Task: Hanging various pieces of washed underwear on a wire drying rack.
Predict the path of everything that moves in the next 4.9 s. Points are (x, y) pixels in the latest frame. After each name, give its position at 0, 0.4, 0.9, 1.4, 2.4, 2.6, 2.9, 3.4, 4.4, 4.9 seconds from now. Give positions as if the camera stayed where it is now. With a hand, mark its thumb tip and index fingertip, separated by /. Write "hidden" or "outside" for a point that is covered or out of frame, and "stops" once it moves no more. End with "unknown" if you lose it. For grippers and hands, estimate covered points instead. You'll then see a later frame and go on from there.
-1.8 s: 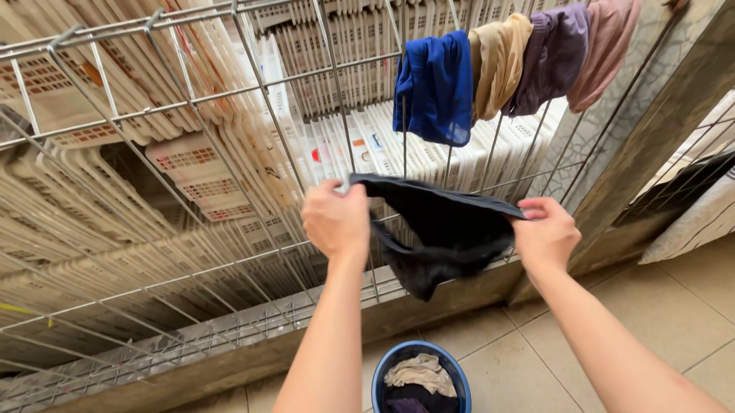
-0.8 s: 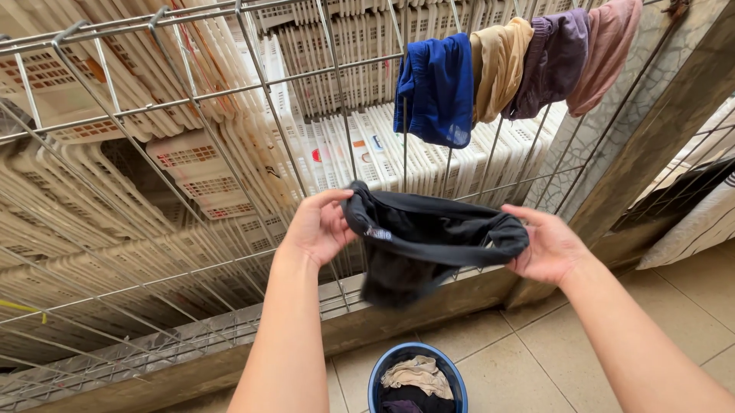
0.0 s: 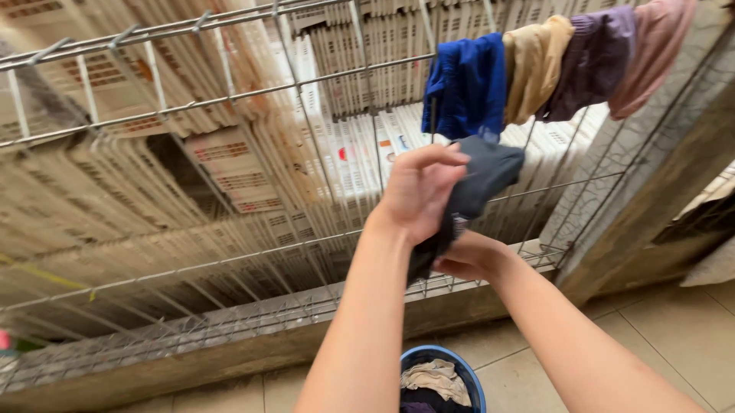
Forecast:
black underwear: (471, 189) (410, 232) (404, 241) (419, 214) (432, 216) (423, 249) (423, 263) (414, 269) (411, 85) (428, 33)
left hand: (454, 157)/(469, 143) (367, 182)/(374, 184) (337, 194)/(316, 184) (345, 175)/(335, 163) (411, 215)/(411, 203) (383, 136)/(422, 174) (388, 181)/(385, 185) (367, 185)/(405, 208) (421, 52)/(415, 40) (407, 21)/(404, 7)
right hand: (416, 241)/(413, 237) (445, 214)/(439, 216) (488, 219)/(476, 197) (532, 159)/(528, 165) (462, 186)/(470, 176) (425, 213)/(420, 209) (449, 206)/(432, 214) (434, 214)/(411, 222) (429, 88)/(439, 49) (396, 76)/(406, 30)

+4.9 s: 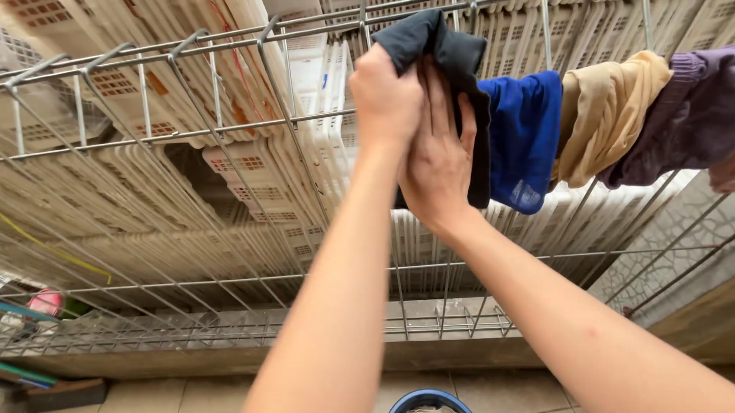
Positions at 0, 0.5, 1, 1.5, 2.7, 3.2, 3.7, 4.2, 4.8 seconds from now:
black underwear: (454, 75) (390, 114) (389, 113) (399, 139) (373, 160) (388, 159) (403, 166) (428, 167) (433, 183)
left hand: (427, 56)/(425, 35) (324, 84)/(335, 73) (377, 81)/(387, 67) (373, 78)/(387, 80) (382, 132)/(370, 133) (375, 132)/(326, 70) (426, 102)/(433, 90) (455, 115)/(443, 120) (442, 106)/(433, 93)
right hand: (403, 132)/(419, 73) (397, 122)/(394, 63) (395, 118)/(384, 61) (386, 119)/(377, 72) (435, 168)/(455, 164) (456, 192)/(462, 196) (453, 199)/(452, 197) (455, 198)/(439, 185) (445, 184)/(433, 188)

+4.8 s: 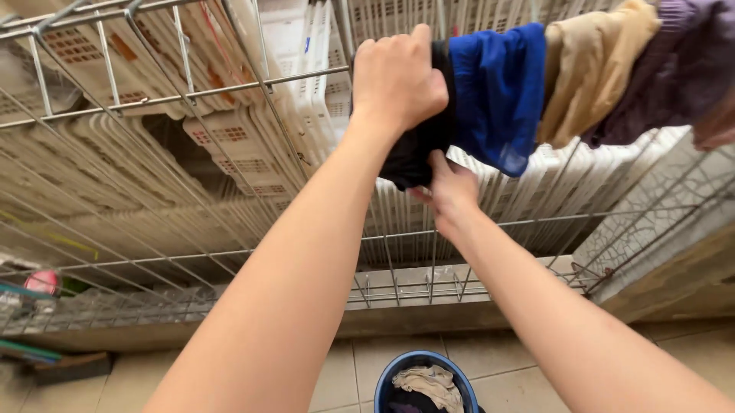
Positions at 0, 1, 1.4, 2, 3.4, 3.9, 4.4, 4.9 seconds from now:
black underwear: (418, 143) hidden hidden hidden (372, 79) stops
dark purple underwear: (404, 408) (404, 408) (404, 408) (436, 382) (310, 297) (305, 247) (209, 218) (274, 285)
left hand: (426, 68)/(417, 54) outside outside/(415, 410) (427, 411)/outside (246, 278)/(245, 285) (268, 283)/(247, 268) (115, 180)/(129, 182) (202, 206)/(257, 215)
right hand: (433, 152)/(422, 158) outside (446, 405)/(447, 405) (437, 394)/(444, 385) (348, 328)/(368, 299) (334, 192)/(341, 182) (316, 135)/(325, 130) (371, 212)/(363, 213)

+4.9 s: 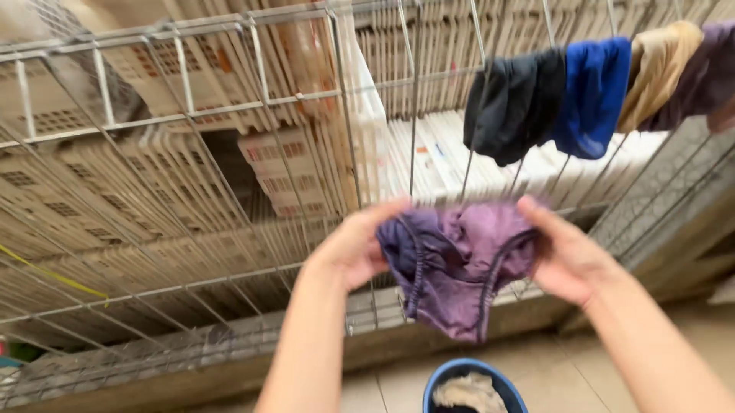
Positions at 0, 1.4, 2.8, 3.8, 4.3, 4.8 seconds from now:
dark purple underwear: (457, 262) (445, 232) (446, 122) (435, 105) stops
left hand: (406, 199)/(414, 212) (423, 186)/(421, 193) (430, 88)/(402, 50) (438, 140)/(418, 90) (441, 263)/(432, 258) (435, 327)/(430, 330)
right hand: (524, 202)/(499, 207) (466, 213)/(452, 210) (472, 100)/(480, 74) (519, 229)/(528, 205) outside outside/(488, 408)

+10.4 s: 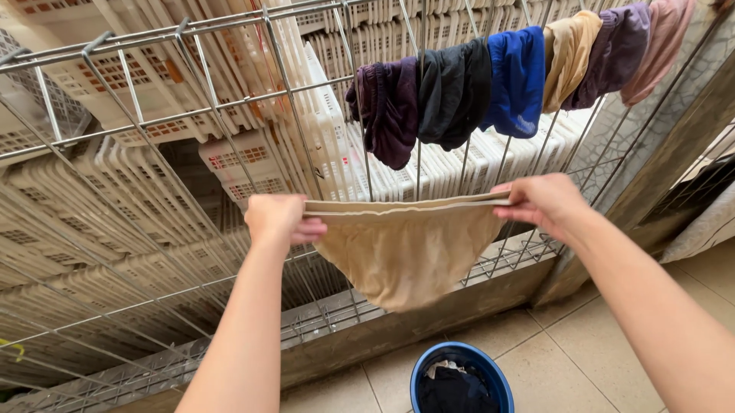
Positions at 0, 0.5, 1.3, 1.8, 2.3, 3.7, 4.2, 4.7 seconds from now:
beige underwear: (404, 247) (379, 190) (394, 274) (416, 282) (326, 222) (364, 64) (378, 166) (349, 118)
left hand: (299, 203)/(307, 206) (266, 194)/(265, 185) (359, 243)/(391, 235) (360, 238)/(383, 237) (364, 203)/(351, 215) (323, 100)/(318, 60) (319, 130)/(323, 109) (309, 71)/(300, 82)
right hand: (512, 197)/(501, 197) (502, 168)/(497, 169) (476, 204)/(455, 213) (439, 223)/(435, 214) (381, 243)/(379, 226) (398, 85)/(406, 57) (388, 121)/(396, 99) (369, 89)/(379, 92)

